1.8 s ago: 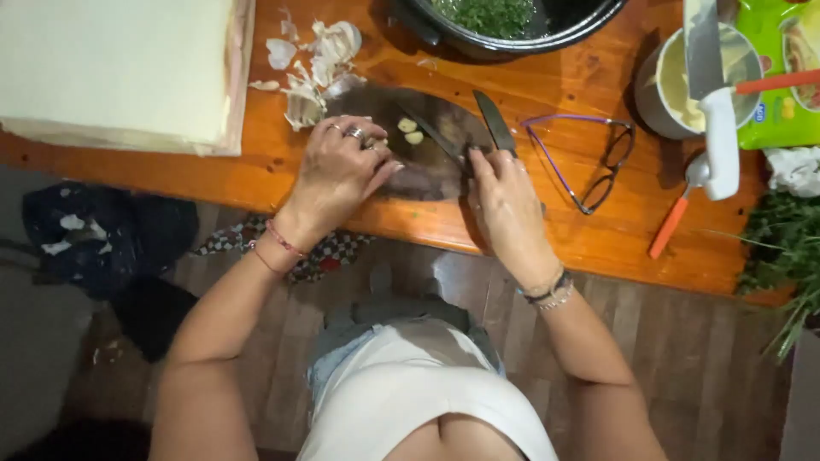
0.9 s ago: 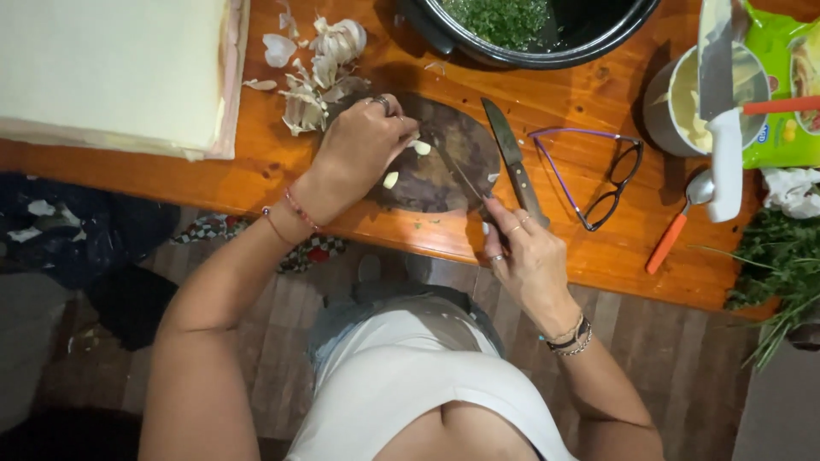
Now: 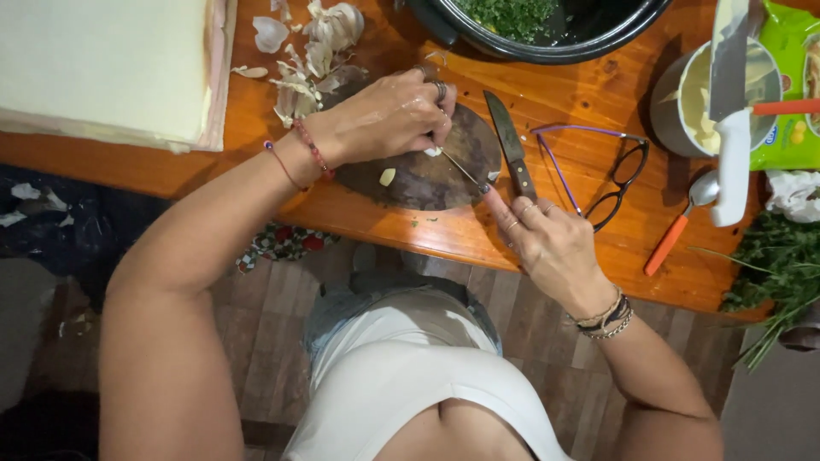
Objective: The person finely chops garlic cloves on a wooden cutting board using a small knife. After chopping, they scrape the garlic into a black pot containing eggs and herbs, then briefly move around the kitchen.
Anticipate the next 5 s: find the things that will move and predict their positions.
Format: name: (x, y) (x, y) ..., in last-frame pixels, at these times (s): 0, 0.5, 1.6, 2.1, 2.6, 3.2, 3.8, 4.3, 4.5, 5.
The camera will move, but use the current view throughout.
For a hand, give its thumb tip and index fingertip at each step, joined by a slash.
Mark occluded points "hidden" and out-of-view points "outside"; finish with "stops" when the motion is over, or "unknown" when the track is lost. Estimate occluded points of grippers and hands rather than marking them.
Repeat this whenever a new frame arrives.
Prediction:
small paring knife: (480, 186) (481, 189) (462, 183) (461, 186) (459, 185) (452, 183) (460, 190) (464, 205) (464, 197) (471, 198)
left hand: (439, 136)/(423, 143) (443, 146)/(432, 149) (438, 134)/(419, 144) (437, 130)/(420, 145) (436, 128)/(422, 138) (431, 131)/(422, 142) (428, 130)/(424, 139) (400, 136)/(393, 121) (410, 126)/(388, 146) (416, 147)/(401, 140)
right hand: (508, 210)/(490, 189) (508, 216)/(491, 194) (469, 226)/(463, 191) (470, 226)/(463, 192) (465, 227)/(460, 190) (454, 225)/(451, 188) (465, 230)/(463, 196) (482, 232)/(475, 202) (480, 231)/(470, 201) (489, 231)/(479, 203)

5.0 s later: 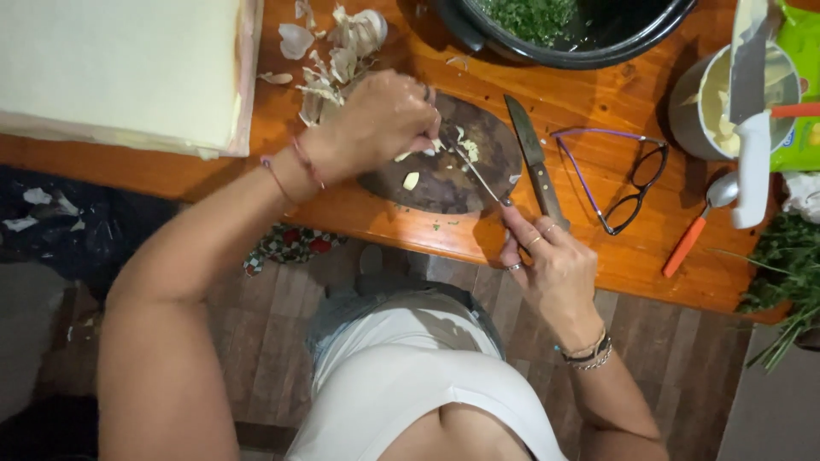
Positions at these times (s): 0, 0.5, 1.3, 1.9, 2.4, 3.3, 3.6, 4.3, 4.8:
small paring knife: (497, 201) (473, 181) (467, 188) (464, 181) (461, 178) (471, 183) (460, 175) (469, 193) (469, 192)
right hand: (514, 233)/(506, 206) (481, 220)/(475, 186) (473, 229)/(469, 193) (468, 223)/(465, 189) (463, 222)/(461, 181) (476, 223)/(474, 186) (465, 215)/(462, 182) (473, 234)/(471, 199) (474, 231)/(471, 195)

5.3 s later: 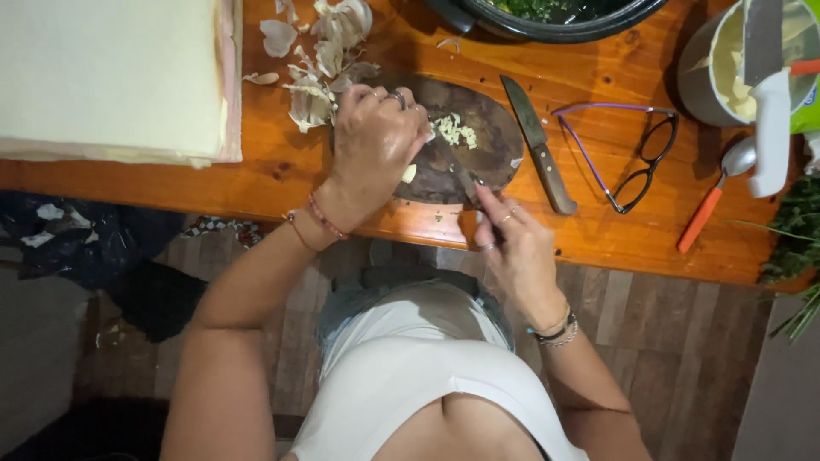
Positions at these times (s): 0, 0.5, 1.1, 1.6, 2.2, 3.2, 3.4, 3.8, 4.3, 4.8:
small paring knife: (473, 193) (477, 199) (490, 202) (489, 196) (489, 198) (474, 183) (471, 178) (473, 178) (475, 181) (479, 183)
peeled garlic clove: hidden (392, 145) (414, 135) (416, 140) stops
left hand: (428, 128)/(420, 129) (398, 163)/(392, 144) (410, 140)/(409, 137) (412, 148)/(409, 140) (411, 150)/(403, 143) (415, 140)/(414, 135) (415, 143)/(412, 138) stops
right hand: (485, 221)/(478, 185) (493, 227)/(484, 201) (512, 233)/(502, 203) (512, 233)/(500, 203) (513, 233)/(500, 204) (508, 198)/(485, 183) (501, 198)/(479, 178) (503, 197)/(481, 178) (507, 197)/(486, 181) (507, 200)/(489, 181)

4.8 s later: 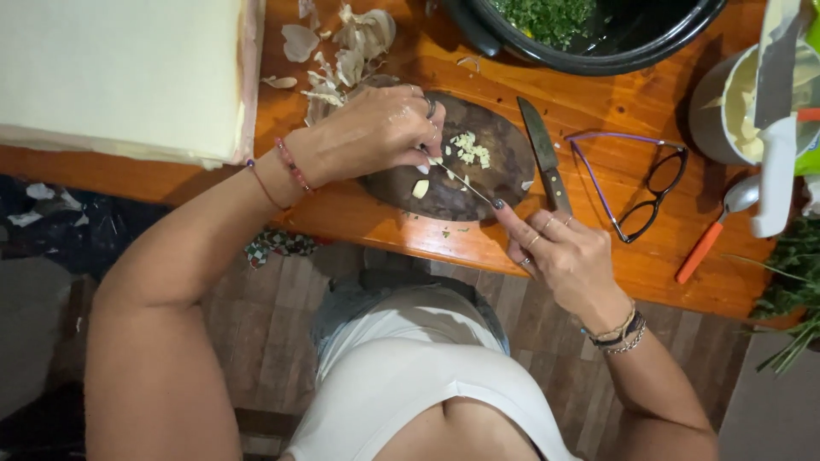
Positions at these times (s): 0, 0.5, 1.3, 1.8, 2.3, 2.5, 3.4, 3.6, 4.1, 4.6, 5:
small paring knife: (492, 204) (481, 198) (508, 204) (488, 185) (486, 175) (486, 170) (480, 187) (509, 205) (468, 185) (486, 191) (463, 186)
left hand: (431, 164)/(426, 154) (427, 166)/(429, 156) (427, 164)/(418, 153) (430, 158)/(426, 148) (433, 155)/(427, 143) (429, 156)/(428, 140) (432, 149)/(429, 151) (427, 154)/(424, 146) (418, 153)/(416, 151) (430, 151)/(422, 148) (417, 157)/(415, 150)
right hand: (518, 222)/(503, 204) (503, 223)/(489, 201) (536, 234)/(520, 214) (511, 213)/(499, 186) (521, 205)/(496, 177) (524, 201)/(492, 171) (495, 221)/(485, 191) (536, 244)/(518, 215) (479, 226)/(472, 189) (495, 229)/(492, 192) (472, 226)/(465, 188)

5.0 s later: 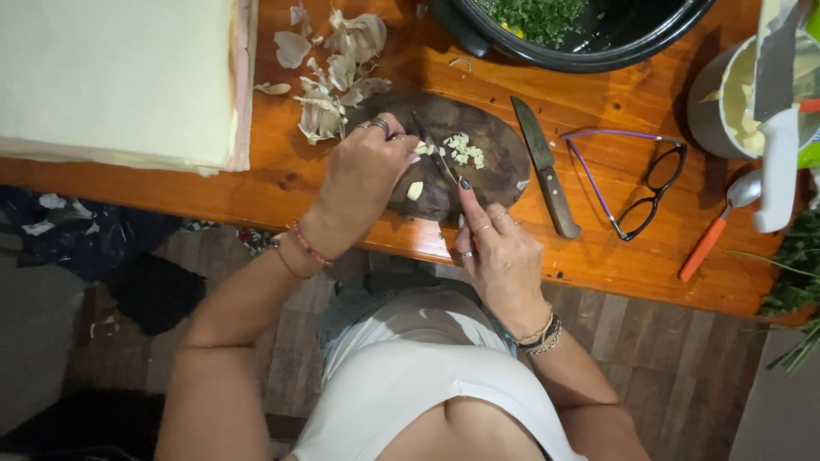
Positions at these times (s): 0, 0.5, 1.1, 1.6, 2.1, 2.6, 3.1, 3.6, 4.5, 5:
left hand: (414, 157)/(412, 151) (420, 153)/(414, 151) (429, 153)/(422, 153) (427, 155)/(419, 157) (426, 152)/(420, 158) (425, 151)/(419, 155) (432, 155)/(425, 158) (427, 159)/(420, 160) (427, 161)/(419, 161) (421, 163)/(414, 166)

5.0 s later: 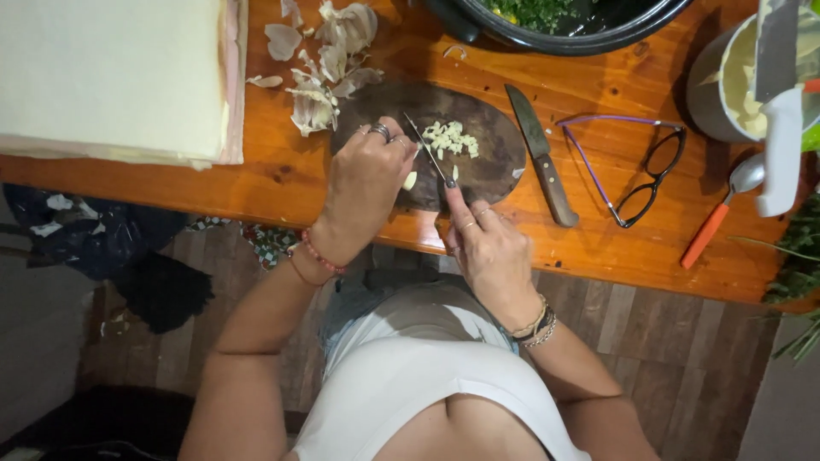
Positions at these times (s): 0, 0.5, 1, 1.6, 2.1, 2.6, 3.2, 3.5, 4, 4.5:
small paring knife: (446, 181) (445, 179) (471, 190) (459, 196) (455, 187) (454, 190) (447, 177) (445, 182) (441, 179) (455, 199)
left hand: (414, 153)/(407, 156) (416, 152)/(410, 153) (410, 148)/(416, 131) (407, 154)/(399, 156) (407, 157)/(401, 162) (408, 158)/(402, 163) (412, 159)/(407, 162) (409, 156)/(405, 159) (407, 158)/(404, 160) (415, 192)/(403, 176)
right hand: (455, 227)/(446, 188) (455, 225)/(446, 187) (485, 234)/(479, 200) (473, 239)/(464, 201) (468, 232)/(462, 194) (469, 230)/(460, 197) (457, 221)/(449, 182) (456, 224)/(446, 191) (453, 220)/(443, 185) (464, 221)/(456, 188)

